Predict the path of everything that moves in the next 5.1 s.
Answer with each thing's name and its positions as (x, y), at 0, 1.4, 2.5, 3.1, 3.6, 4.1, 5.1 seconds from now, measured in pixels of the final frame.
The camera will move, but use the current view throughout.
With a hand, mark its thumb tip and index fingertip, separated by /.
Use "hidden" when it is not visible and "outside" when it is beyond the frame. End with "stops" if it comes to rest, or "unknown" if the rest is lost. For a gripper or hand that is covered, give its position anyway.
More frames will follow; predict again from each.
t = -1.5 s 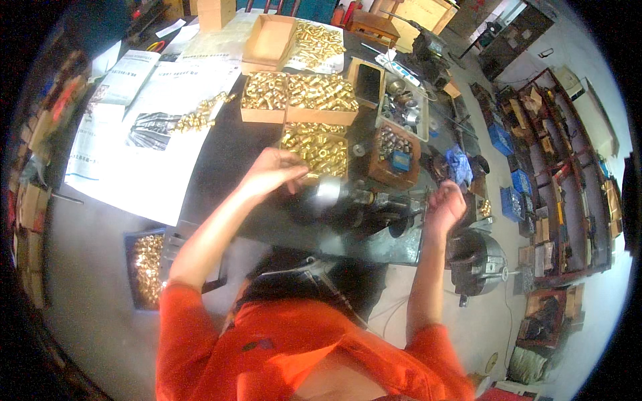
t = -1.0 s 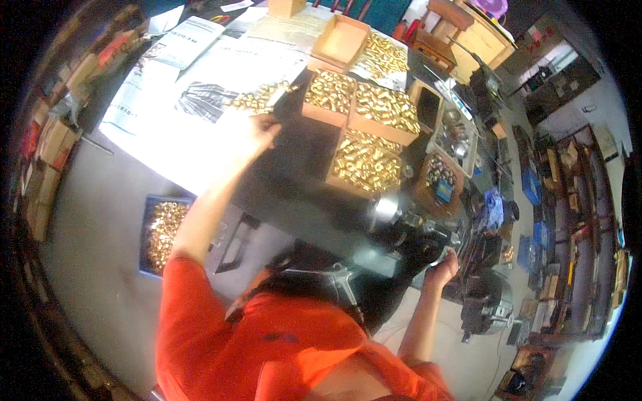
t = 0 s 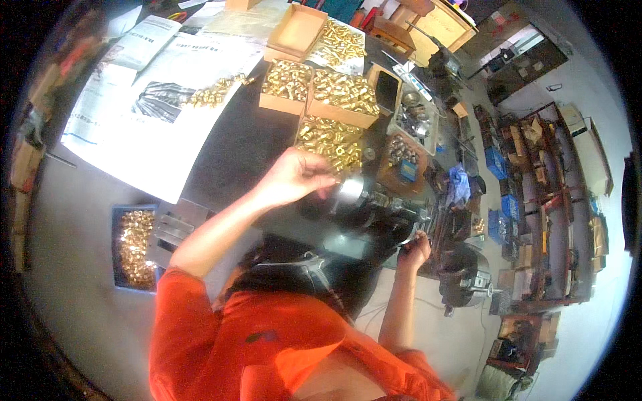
metal crank handle: (409, 240) (418, 217) (409, 250) (411, 238) (412, 238) (416, 252) (430, 218)
small brass fitting: hidden hidden hidden hidden (328, 178) (333, 184) (315, 173)
left hand: (330, 180)/(332, 180) (334, 179)/(338, 177) (253, 120)/(249, 114) (214, 111)/(208, 106) (317, 179)/(322, 172) (333, 178)/(331, 187) (315, 182)/(317, 174)
right hand: (423, 232)/(418, 232) (424, 199)/(422, 198) (432, 242)/(424, 244) (423, 227)/(417, 228) (422, 228)/(418, 229) (432, 241)/(427, 240) (445, 213)/(442, 210)

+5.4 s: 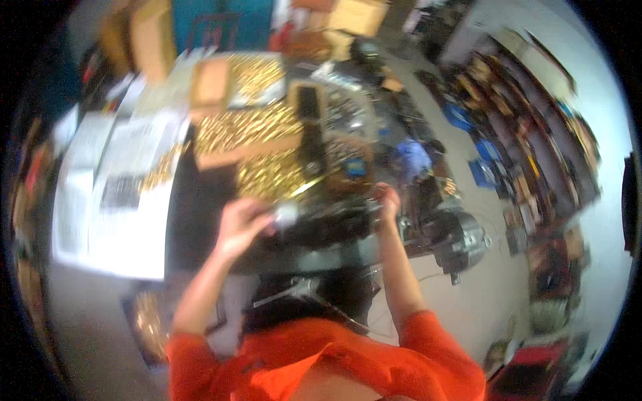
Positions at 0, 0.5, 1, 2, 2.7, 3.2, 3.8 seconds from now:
metal crank handle: (375, 206) (386, 203) (383, 229) (390, 225) (386, 231) (399, 204) (385, 223)
left hand: (266, 219)/(266, 213) (274, 213)/(275, 212) (267, 207)/(269, 211) (167, 183)/(165, 177) (273, 217)/(275, 213) stops
right hand: (387, 183)/(377, 184) (385, 181)/(381, 182) (394, 211)/(388, 213) (390, 208)/(386, 208) (393, 216)/(389, 217) (412, 180)/(406, 182) (388, 206)/(381, 204)

